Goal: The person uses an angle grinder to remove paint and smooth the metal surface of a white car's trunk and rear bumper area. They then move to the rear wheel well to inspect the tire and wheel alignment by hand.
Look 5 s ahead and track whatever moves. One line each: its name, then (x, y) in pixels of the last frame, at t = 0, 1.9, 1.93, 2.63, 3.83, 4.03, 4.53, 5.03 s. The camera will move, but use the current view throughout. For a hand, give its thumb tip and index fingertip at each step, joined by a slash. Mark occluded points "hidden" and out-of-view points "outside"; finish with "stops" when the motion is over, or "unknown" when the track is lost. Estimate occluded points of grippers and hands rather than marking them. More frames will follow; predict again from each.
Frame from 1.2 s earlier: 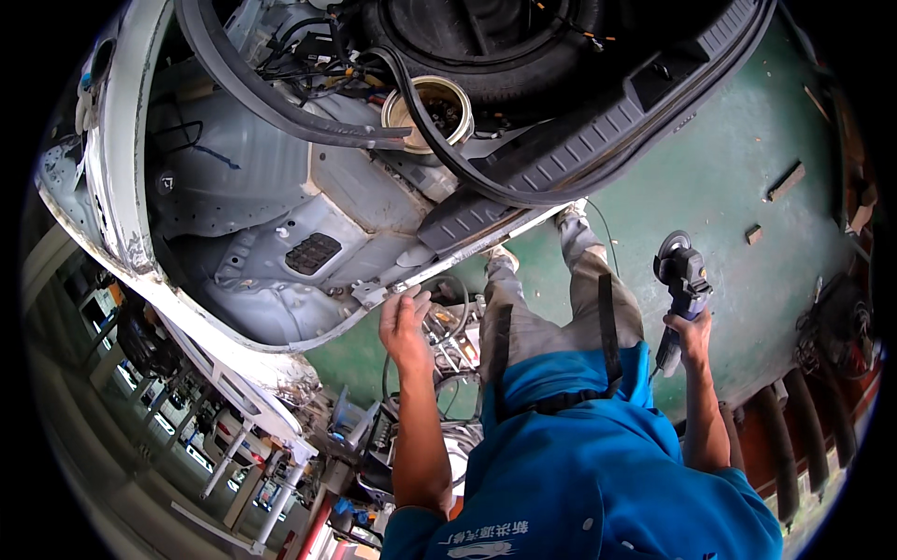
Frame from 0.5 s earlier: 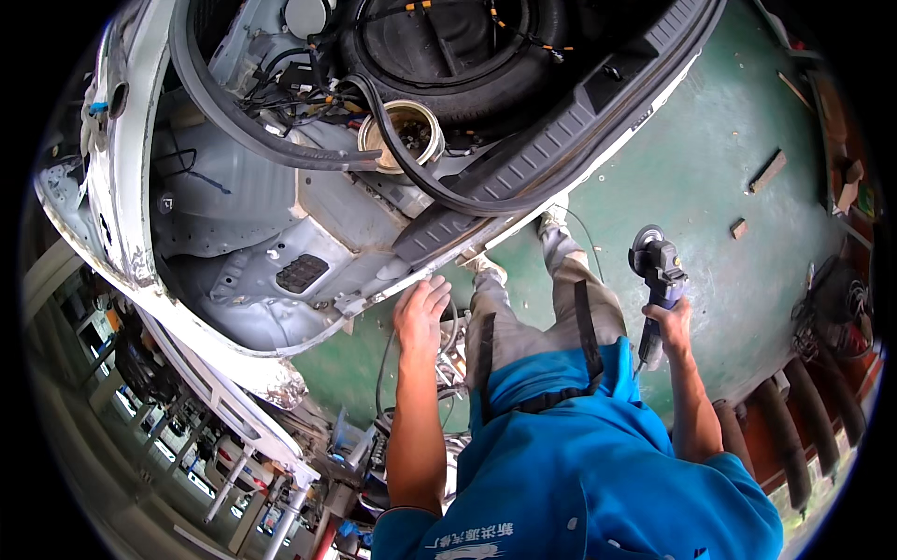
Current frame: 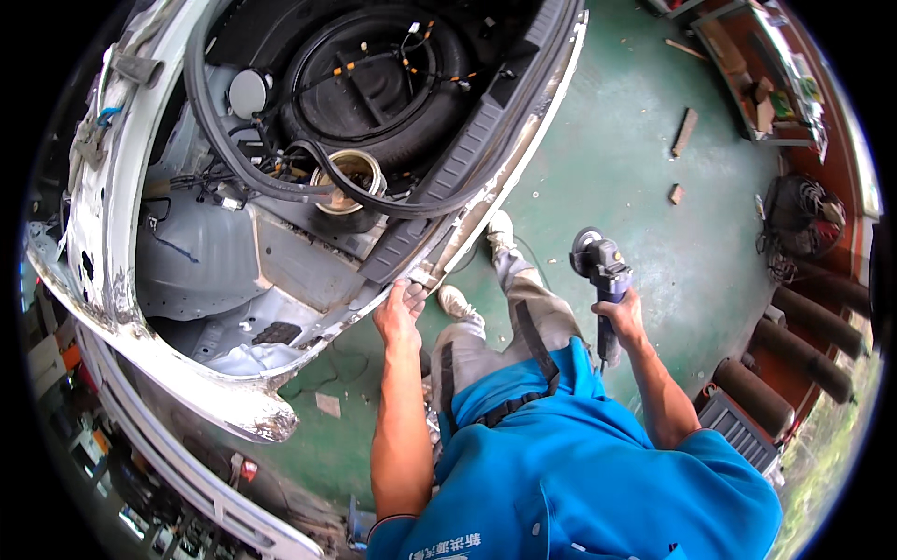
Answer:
blue corded angle grinder: (608, 277) (624, 353) (620, 357) (607, 406) (564, 392) (584, 370) (613, 347) (613, 318)
left hand: (399, 281)/(408, 282) (607, 429)/(618, 417) (603, 432)/(614, 420) (575, 465)/(585, 458) (516, 449)/(526, 416) (495, 434)/(499, 396) (414, 397)/(412, 398) (492, 429)/(481, 427)
right hand: (597, 307)/(605, 290) (610, 336)/(596, 329) (607, 339)/(594, 331) (608, 383)/(595, 373) (574, 367)/(555, 357) (597, 370)/(578, 356) (635, 335)/(611, 333) (626, 299)/(604, 305)

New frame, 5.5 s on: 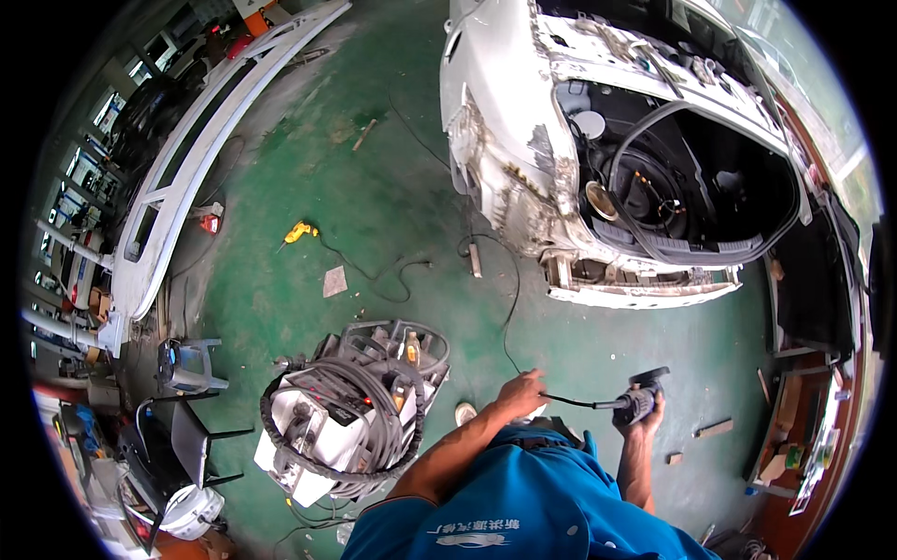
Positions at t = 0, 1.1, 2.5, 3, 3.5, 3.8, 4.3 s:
blue corded angle grinder: (639, 400) (729, 448) outside (322, 50) (269, 84) (242, 70) (237, 55)
white power strip: (475, 259) (475, 259) hidden (193, 147) (211, 198) (204, 224) (205, 219)
left hand: (546, 403)/(543, 396) (418, 306)/(411, 307) unknown
right hand: (661, 393)/(641, 383) (750, 453)/(749, 433) outside (317, 44)/(319, 49) (264, 79)/(267, 87) (237, 65)/(242, 70) (230, 52)/(237, 52)

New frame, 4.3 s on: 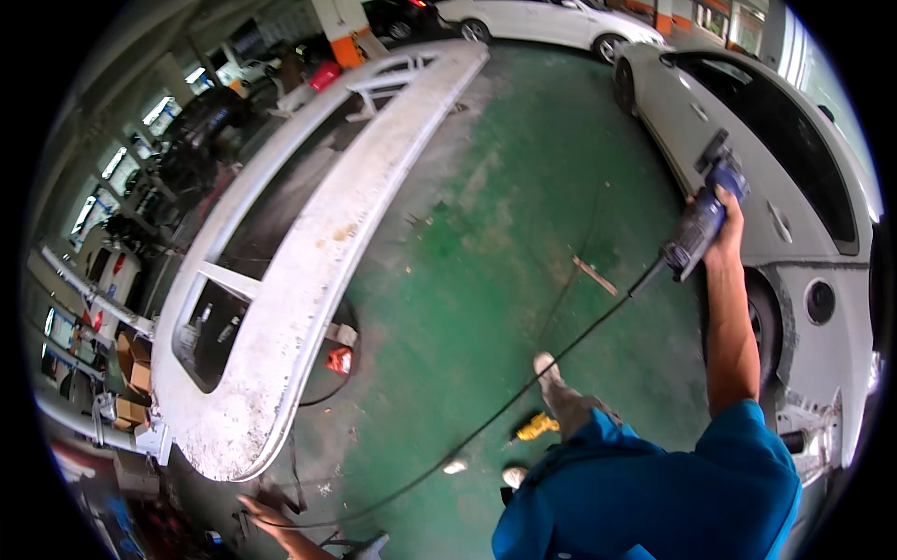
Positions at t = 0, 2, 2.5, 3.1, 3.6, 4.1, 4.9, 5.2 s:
blue corded angle grinder: (712, 203) (310, 186) (285, 260) (289, 276) hidden hidden hidden hidden
white power strip: (455, 466) (197, 221) (277, 309) (277, 309) hidden hidden hidden hidden
left hand: (233, 505)/(246, 500) (82, 253)/(81, 248) (219, 403)/(200, 391) (295, 352)/(293, 352) (354, 277)/(359, 274) (377, 311)/(380, 309) (426, 285)/(425, 288) (430, 283)/(429, 284)
right hand: (712, 187)/(697, 185) (301, 185)/(308, 191) (290, 260)/(288, 260) (298, 288)/(295, 283) (466, 308)/(474, 315) (430, 430)/(432, 435) (447, 436)/(443, 442) (471, 419)/(474, 428)

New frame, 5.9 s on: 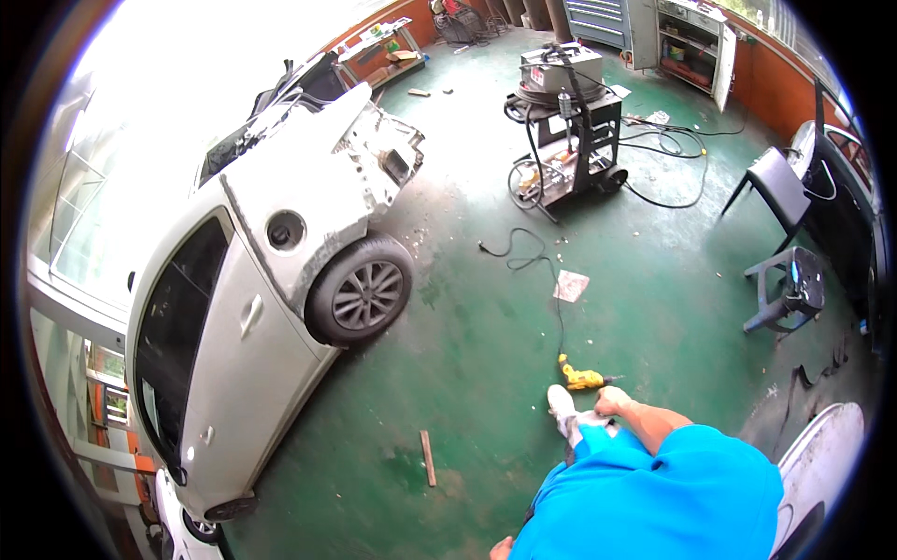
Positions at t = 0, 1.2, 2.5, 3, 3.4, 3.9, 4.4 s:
left hand: (510, 531)/(511, 531) (357, 337)/(361, 339) (348, 312)/(345, 316) (355, 283)/(354, 287) (311, 297)/(312, 293) (308, 292)/(308, 285) (408, 323)/(403, 323)
right hand: (596, 410)/(601, 407) (524, 270)/(533, 269) (478, 252)/(486, 249) (434, 229)/(440, 228) (409, 282)/(411, 283) (389, 316)/(383, 318) (413, 314)/(412, 317)

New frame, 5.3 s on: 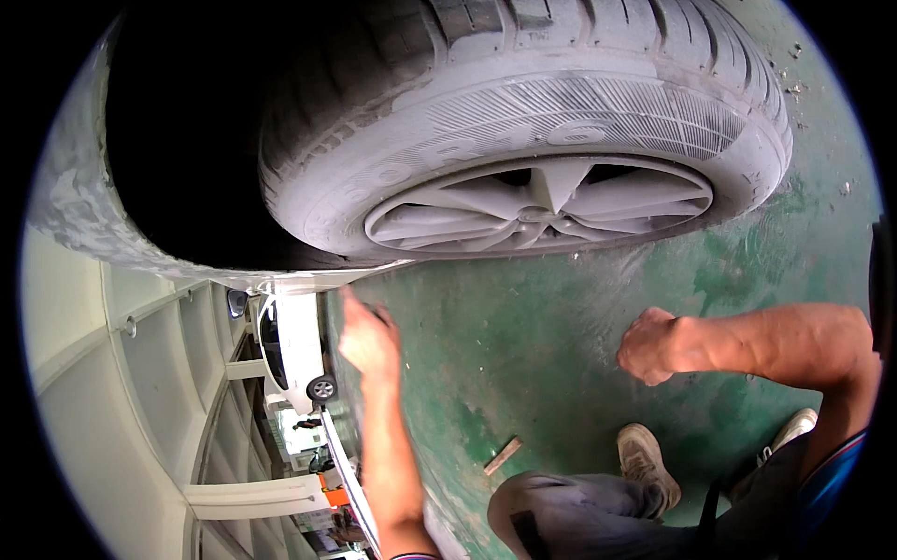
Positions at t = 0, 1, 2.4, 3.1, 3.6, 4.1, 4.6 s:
left hand: (373, 305)/(340, 286) (303, 295)/(283, 261) (600, 423)/(587, 378) (507, 354)/(463, 323) (512, 309)/(458, 290) (516, 303)/(467, 281) (529, 341)/(505, 323)
right hand: (650, 370)/(647, 365) (638, 372)/(633, 372) (637, 368)/(638, 364) (732, 373)/(725, 356) (717, 431)/(709, 408) (713, 425)/(707, 406) (715, 414)/(707, 397)

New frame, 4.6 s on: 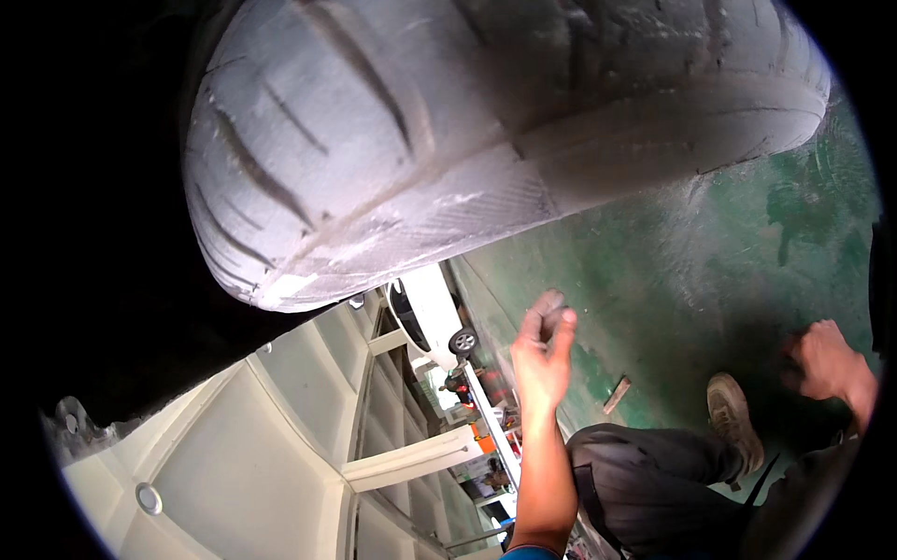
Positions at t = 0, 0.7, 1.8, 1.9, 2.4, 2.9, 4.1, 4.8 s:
left hand: (573, 315)/(552, 296) (712, 455)/(724, 410) (684, 512)/(697, 474) (689, 501)/(703, 464) (692, 498)/(703, 461) (686, 510)/(688, 481) (678, 479)/(696, 454) (698, 481)/(708, 441)
right hand: (789, 384)/(784, 359) (242, 353)/(235, 325) (309, 327)/(298, 305) (296, 329)/(285, 309) (260, 349)/(256, 346) (304, 325)/(301, 315) (210, 366)/(208, 340) (305, 352)/(284, 338)

